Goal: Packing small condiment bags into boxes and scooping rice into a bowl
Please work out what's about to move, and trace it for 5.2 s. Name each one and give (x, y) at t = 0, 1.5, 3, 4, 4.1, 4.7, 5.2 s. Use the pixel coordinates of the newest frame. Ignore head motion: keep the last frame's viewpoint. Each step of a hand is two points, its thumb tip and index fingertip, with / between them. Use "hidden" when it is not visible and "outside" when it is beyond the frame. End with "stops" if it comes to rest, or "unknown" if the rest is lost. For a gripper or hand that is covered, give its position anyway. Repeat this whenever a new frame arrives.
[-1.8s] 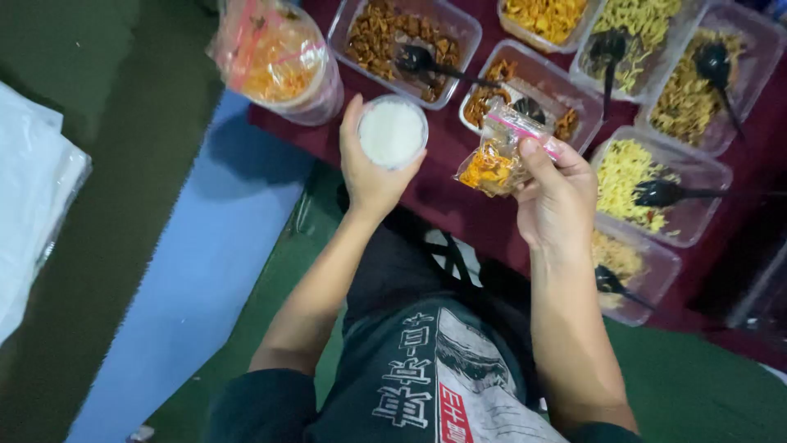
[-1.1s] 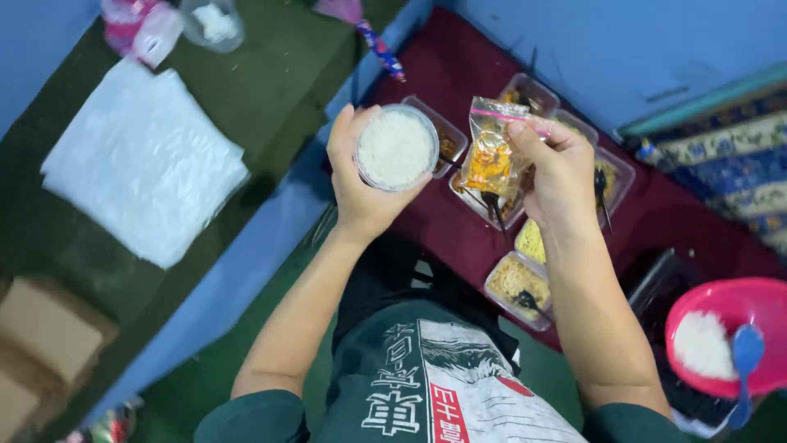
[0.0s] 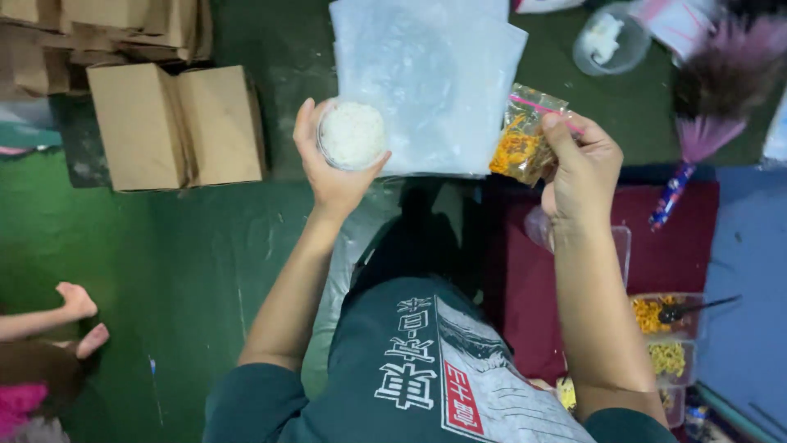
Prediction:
small clear plastic bowl: (352, 135) (465, 107) hidden (451, 107) stops
zip bag of condiments: (525, 135) (535, 92) (362, 76) (405, 50) (375, 55) (284, 81) (285, 80)
brown cardboard meal box: hidden hidden hidden (226, 56) (243, 70) (247, 90) (240, 87)
portion of white rice: (352, 134) (465, 106) hidden (453, 106) stops
left hand: (388, 150)/(303, 103) (481, 140)/(449, 73) outside (147, 73)/(162, 115) (180, 95)/(189, 134) (198, 128)/(207, 149) (191, 123)/(196, 151)
right hand: (550, 115)/(559, 117) (558, 70)/(560, 73) (375, 51)/(383, 64) (417, 21)/(429, 28) (384, 30)/(398, 32) (283, 45)/(288, 53) (303, 54)/(296, 34)

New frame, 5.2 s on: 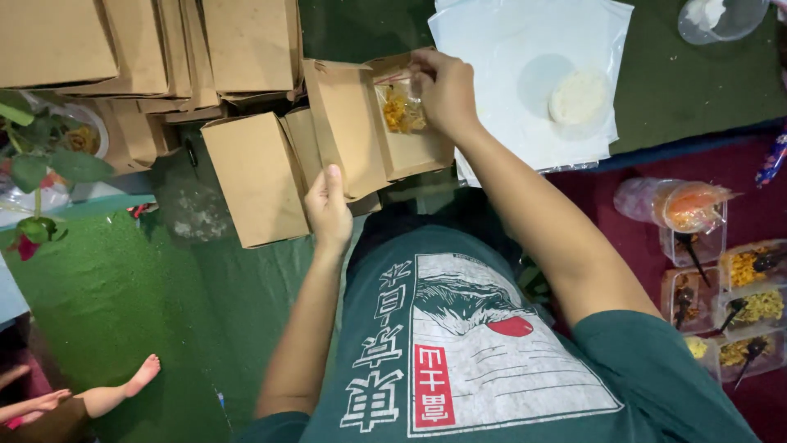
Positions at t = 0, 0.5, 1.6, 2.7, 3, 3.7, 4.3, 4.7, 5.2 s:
small clear plastic bowl: (580, 101) (580, 101) (580, 101) (580, 101) (595, 103) (600, 100) (689, 86) (665, 64) (545, 84)
portion of white rice: (579, 98) (579, 98) (579, 98) (579, 98) (593, 102) (597, 100) (681, 87) (661, 65) (542, 84)
left hand: (330, 169)/(336, 196) (331, 164)/(338, 189) (331, 173)/(348, 177) (413, 135)/(421, 103) (415, 151)/(437, 113) (501, 183)/(514, 146) (506, 181)/(518, 151) (498, 181)/(505, 154) (497, 180)/(502, 153)
right hand: (421, 76)/(410, 56) (440, 92)/(425, 82) (399, 116)/(407, 101) (568, 129)/(632, 98) (558, 138)/(644, 78) (569, 123)/(629, 73) (719, 117)/(677, 68) (633, 90)/(695, 41) (522, 116)/(574, 49)

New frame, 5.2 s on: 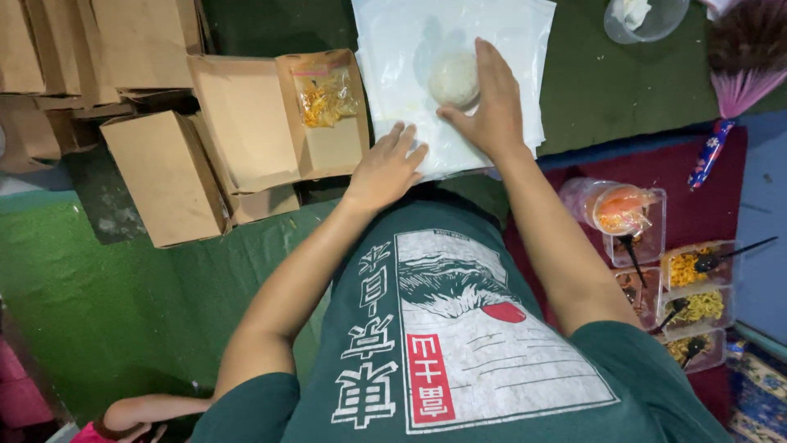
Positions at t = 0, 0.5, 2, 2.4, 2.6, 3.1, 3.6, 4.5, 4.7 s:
small clear plastic bowl: (456, 80) (455, 82) (461, 84) (458, 89) (455, 88) (470, 81) (602, 95) stops
left hand: (419, 177)/(422, 149) (417, 176)/(421, 148) (476, 119)/(460, 56) (467, 117)/(456, 60) (466, 120)/(455, 61) (486, 110)/(463, 44) (440, 166)/(438, 156) (424, 162)/(422, 162) (426, 150)/(417, 161)
right hand: (439, 112)/(480, 44) (434, 114)/(468, 63) (454, 136)/(470, 77) (452, 135)/(466, 77) (449, 135)/(465, 78) (492, 105)/(496, 69) (613, 119)/(606, 106) (476, 168)/(481, 146) (475, 162)/(476, 146)

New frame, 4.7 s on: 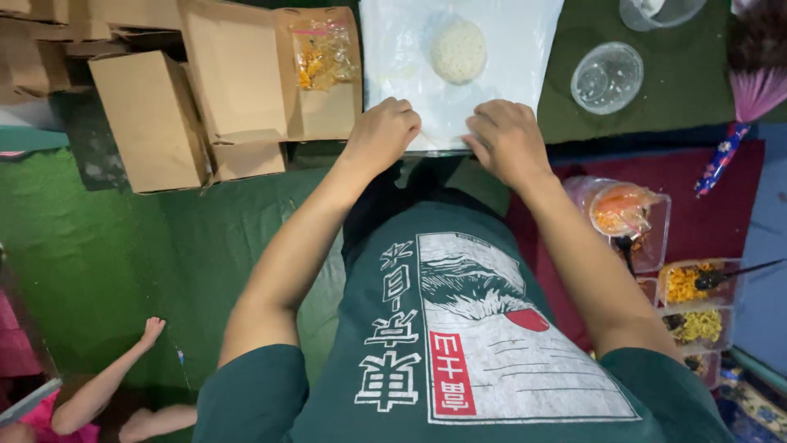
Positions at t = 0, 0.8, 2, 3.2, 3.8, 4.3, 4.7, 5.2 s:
white wrapping paper sheet: (456, 64) (454, 50) (457, 29) (454, 31) (455, 43) (454, 61) (448, 59) (447, 62)
left hand: (417, 123)/(408, 133) (416, 110)/(421, 99) (432, 31)/(429, 48) outside outside (436, 57)/(440, 61) (441, 73)/(447, 55) (438, 71)/(439, 63)
right hand: (468, 141)/(470, 124) (492, 109)/(483, 102) (516, 1)/outside (453, 90)/(468, 32) (452, 82)/(461, 42) (460, 73)/(467, 64) (454, 83)/(448, 37) (446, 77)/(449, 47)

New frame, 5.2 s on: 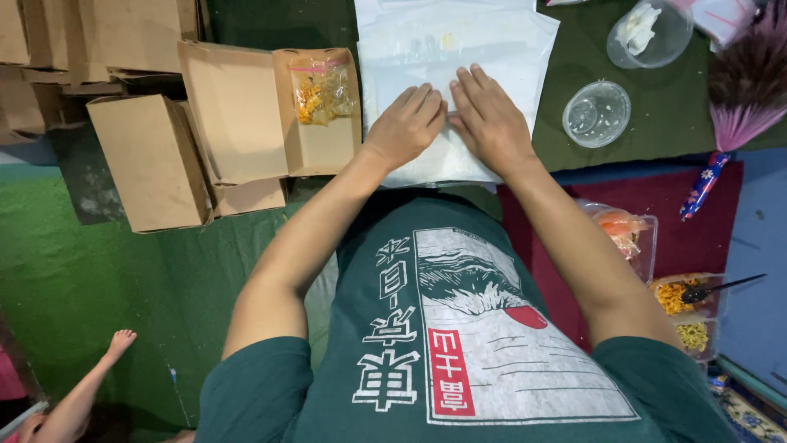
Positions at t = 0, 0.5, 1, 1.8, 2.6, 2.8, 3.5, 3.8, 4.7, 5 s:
white wrapping paper sheet: (448, 96) (439, 89) (439, 87) (434, 96) (461, 97) (468, 97) (471, 98) (464, 97) (477, 86) (476, 87)
left hand: (440, 108)/(442, 100) (414, 74)/(401, 53) (418, 83)/(399, 62) (411, 96)/(380, 92) (434, 93)/(427, 77) (449, 92)/(446, 76) (460, 91)/(455, 73) (460, 95)/(452, 68) (465, 104)/(467, 69) (465, 104)/(465, 67)
right hand: (448, 112)/(451, 85) (451, 110)/(443, 90) (454, 107)/(443, 91) (454, 113)/(437, 98) (453, 126)/(451, 114) (460, 134)/(455, 124) (483, 106)/(476, 94) (471, 88)/(456, 67) (503, 51)/(512, 41) (494, 67)/(512, 65)

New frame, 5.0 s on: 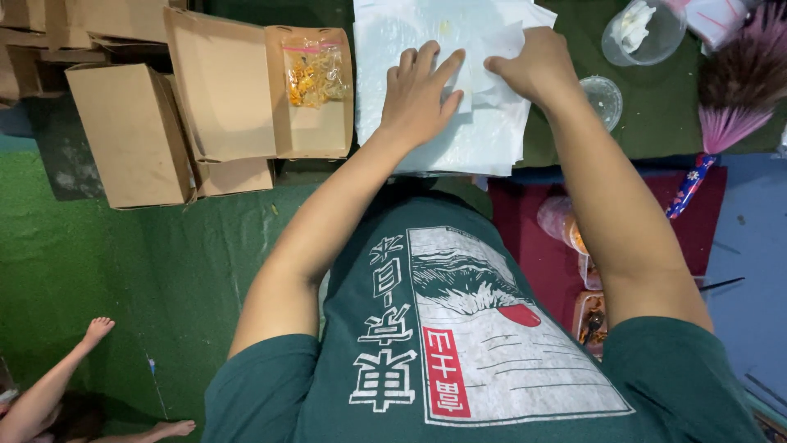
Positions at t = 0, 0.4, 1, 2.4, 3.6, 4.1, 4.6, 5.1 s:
white wrapping paper sheet: (470, 76) (467, 75) (454, 73) (445, 77) (439, 78) (448, 86) (455, 109) (440, 122)
left hand: (458, 92)/(460, 55) (460, 92)/(458, 54) (454, 99)/(443, 74) (426, 47)/(430, 58) (421, 71)/(420, 63) (451, 144)/(457, 75) (433, 121)/(452, 75) (435, 116)/(430, 95)
right hand: (489, 57)/(507, 56) (489, 58)/(501, 71) (456, 68)/(467, 82) (453, 107)/(451, 99) (438, 89)/(463, 66) (448, 81)/(465, 37) (476, 74)/(442, 106) (444, 121)/(445, 100)

